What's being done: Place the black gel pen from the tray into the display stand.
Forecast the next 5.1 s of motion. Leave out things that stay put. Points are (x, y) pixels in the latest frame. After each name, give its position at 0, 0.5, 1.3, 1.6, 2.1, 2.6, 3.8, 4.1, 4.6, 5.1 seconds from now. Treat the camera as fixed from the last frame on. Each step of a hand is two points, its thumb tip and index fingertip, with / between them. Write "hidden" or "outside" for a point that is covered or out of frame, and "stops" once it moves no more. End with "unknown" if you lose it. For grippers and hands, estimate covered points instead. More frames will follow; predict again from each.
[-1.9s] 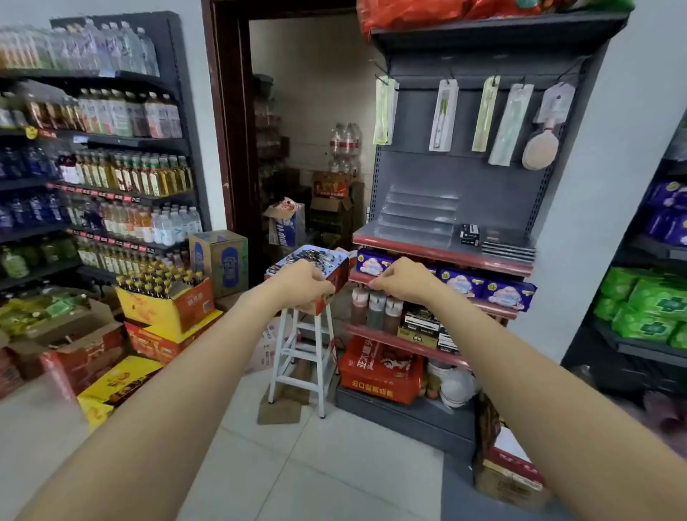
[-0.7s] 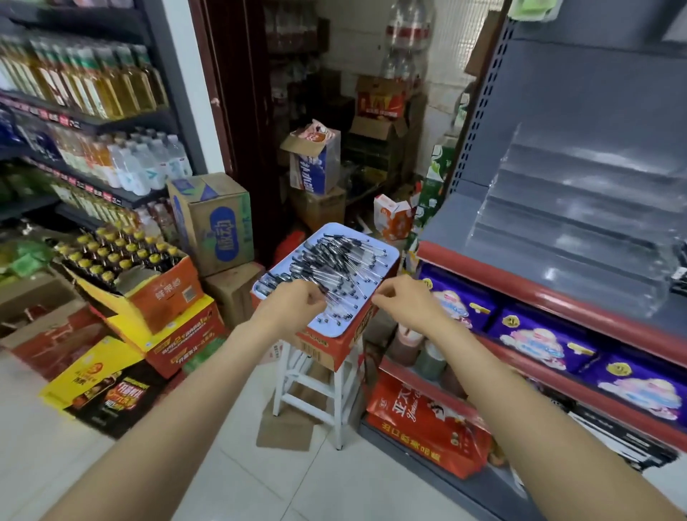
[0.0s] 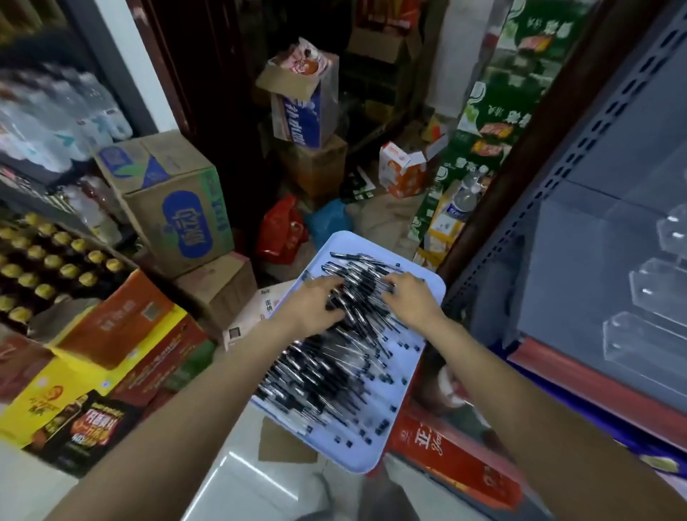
black gel pen: hidden hidden (414, 199) (607, 138) outside outside outside hidden hidden hidden
black gel pen: hidden hidden (405, 200) (578, 138) outside outside outside outside outside hidden
left hand: (343, 307)/(341, 273) (338, 305)/(338, 272) (398, 243)/(395, 251) (532, 170)/(524, 196) outside outside outside outside outside (473, 216)/(479, 212)
right hand: (383, 290)/(381, 276) (367, 292)/(374, 285) (400, 204)/(402, 216) (629, 126)/(644, 117) outside outside outside outside outside (550, 202)/(532, 191)

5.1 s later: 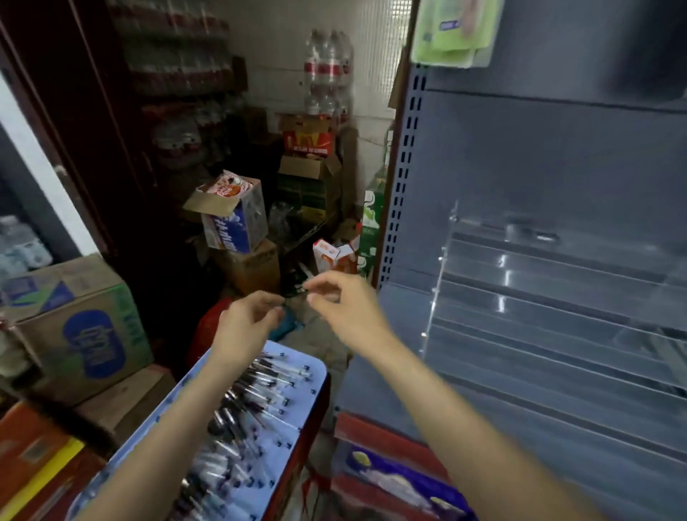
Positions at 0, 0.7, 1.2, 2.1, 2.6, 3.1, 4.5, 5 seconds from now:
black gel pen: hidden hidden hidden (268, 322) (447, 237) (568, 223) (517, 229) hidden
black gel pen: hidden hidden hidden (261, 326) (415, 227) (472, 206) (557, 219) (513, 227)
left hand: (279, 308)/(286, 303) (220, 384)/(224, 361) (221, 381)/(226, 359) (255, 349)/(263, 342) (403, 245)/(406, 255) (467, 216)/(463, 217) (459, 227)/(444, 204) (454, 226)/(446, 214)
right hand: (309, 292)/(300, 285) (265, 371)/(271, 354) (265, 376)/(266, 369) (250, 319)/(254, 321) (462, 234)/(471, 222) (604, 219)/(607, 218) (589, 214)/(594, 210) (549, 222)/(540, 224)

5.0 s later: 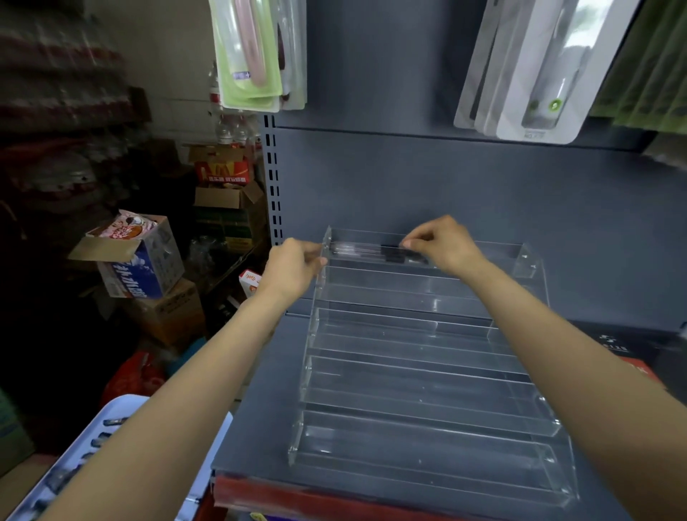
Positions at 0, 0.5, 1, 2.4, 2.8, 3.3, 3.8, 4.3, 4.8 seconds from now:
black gel pen: hidden hidden hidden hidden hidden (145, 346) (375, 256) (402, 233) (379, 244)
black gel pen: hidden hidden hidden hidden hidden (133, 346) (325, 245) (338, 227) (343, 232)
left hand: (322, 255)/(317, 243) (323, 250)/(321, 236) (125, 397)/(133, 398) (71, 497)/(92, 463) (59, 480)/(80, 453) (123, 383)/(107, 408) (308, 265)/(320, 269) (321, 243)/(321, 235) (322, 245)/(322, 232)
right hand: (404, 241)/(400, 243) (378, 244)/(369, 240) (138, 375)/(131, 369) (129, 494)/(141, 485) (117, 481)/(131, 486) (139, 341)/(141, 333) (422, 250)/(417, 247) (423, 230)/(421, 229) (412, 242)/(408, 242)

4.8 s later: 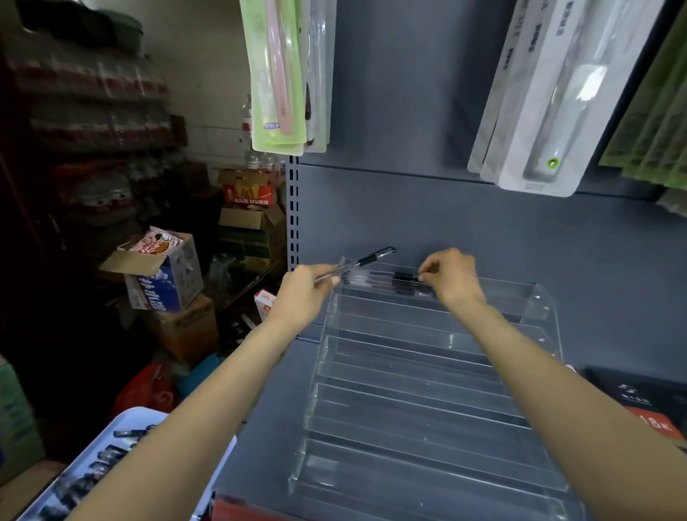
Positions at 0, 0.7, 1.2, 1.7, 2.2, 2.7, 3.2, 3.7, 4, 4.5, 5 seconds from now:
black gel pen: (356, 263) (411, 262) (391, 276) (375, 274) hidden hidden hidden hidden hidden hidden hidden
black gel pen: hidden hidden hidden hidden hidden hidden hidden (116, 495) (131, 408) (385, 280) (415, 272)
black gel pen: hidden hidden hidden hidden hidden hidden hidden (32, 505) outside (294, 288) (357, 271)
left hand: (336, 275)/(336, 262) (350, 274)/(341, 250) (341, 287)/(342, 263) (335, 278)/(335, 267) (120, 454)/(125, 450) outside/(76, 485) (86, 518)/(103, 499) (72, 464)/(71, 469) (73, 363)/(77, 375) (321, 280)/(321, 271) (355, 267)/(359, 263)
right hand: (423, 276)/(419, 276) (449, 267)/(447, 262) (424, 276)/(425, 275) (383, 280)/(380, 277) (141, 448)/(134, 441) outside outside (113, 498)/(118, 490) (129, 396)/(147, 346) (413, 265)/(434, 261) (435, 269)/(443, 269)

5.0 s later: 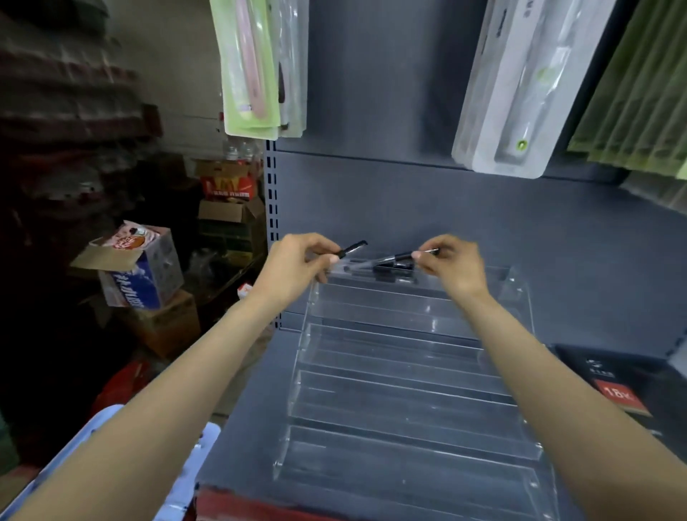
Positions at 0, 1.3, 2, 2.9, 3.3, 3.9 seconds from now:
black gel pen: (336, 256) (450, 260) (470, 275) (455, 283) stops
left hand: (335, 254)/(339, 249) (418, 256)/(423, 257) (430, 266)/(438, 265) (142, 386)/(149, 381) outside/(47, 501) (89, 487)/(93, 470)
right hand: (415, 254)/(422, 253) (500, 260)/(497, 252) (517, 279)/(513, 270) (175, 383)/(171, 370) (109, 503)/(128, 464) (129, 499)/(140, 480)

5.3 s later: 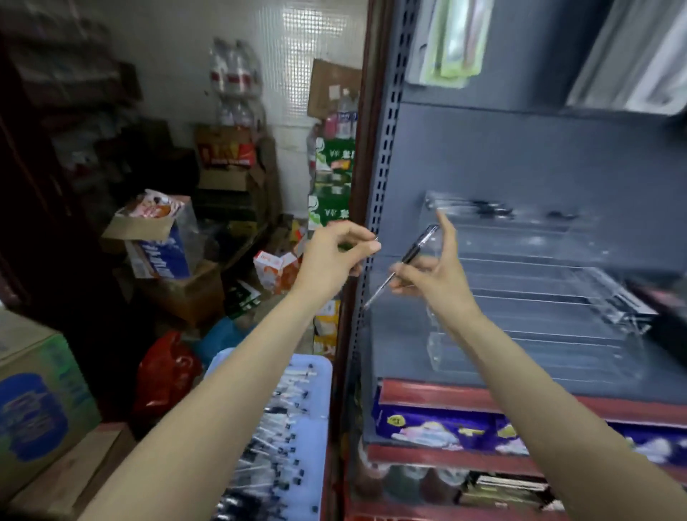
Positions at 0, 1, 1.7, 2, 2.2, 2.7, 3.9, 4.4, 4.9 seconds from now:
black gel pen: (401, 265) (569, 202) (563, 210) (563, 210) (563, 210) hidden hidden hidden hidden
black gel pen: (359, 243) (540, 191) (529, 195) (553, 192) (552, 195) (553, 212) hidden hidden hidden
left hand: (374, 243)/(372, 241) (545, 196)/(546, 200) (531, 206)/(528, 205) (558, 190)/(551, 205) (561, 198)/(563, 190) (551, 210)/(551, 204) (371, 281)/(371, 283) (212, 448)/(216, 435) (230, 449)/(225, 445)
right hand: (394, 266)/(432, 211) (607, 195)/(607, 190) (592, 211)/(587, 198) (593, 212)/(587, 197) (592, 212)/(587, 198) (593, 211)/(588, 199) (408, 279)/(396, 276) (269, 436)/(261, 425) (274, 433)/(272, 439)

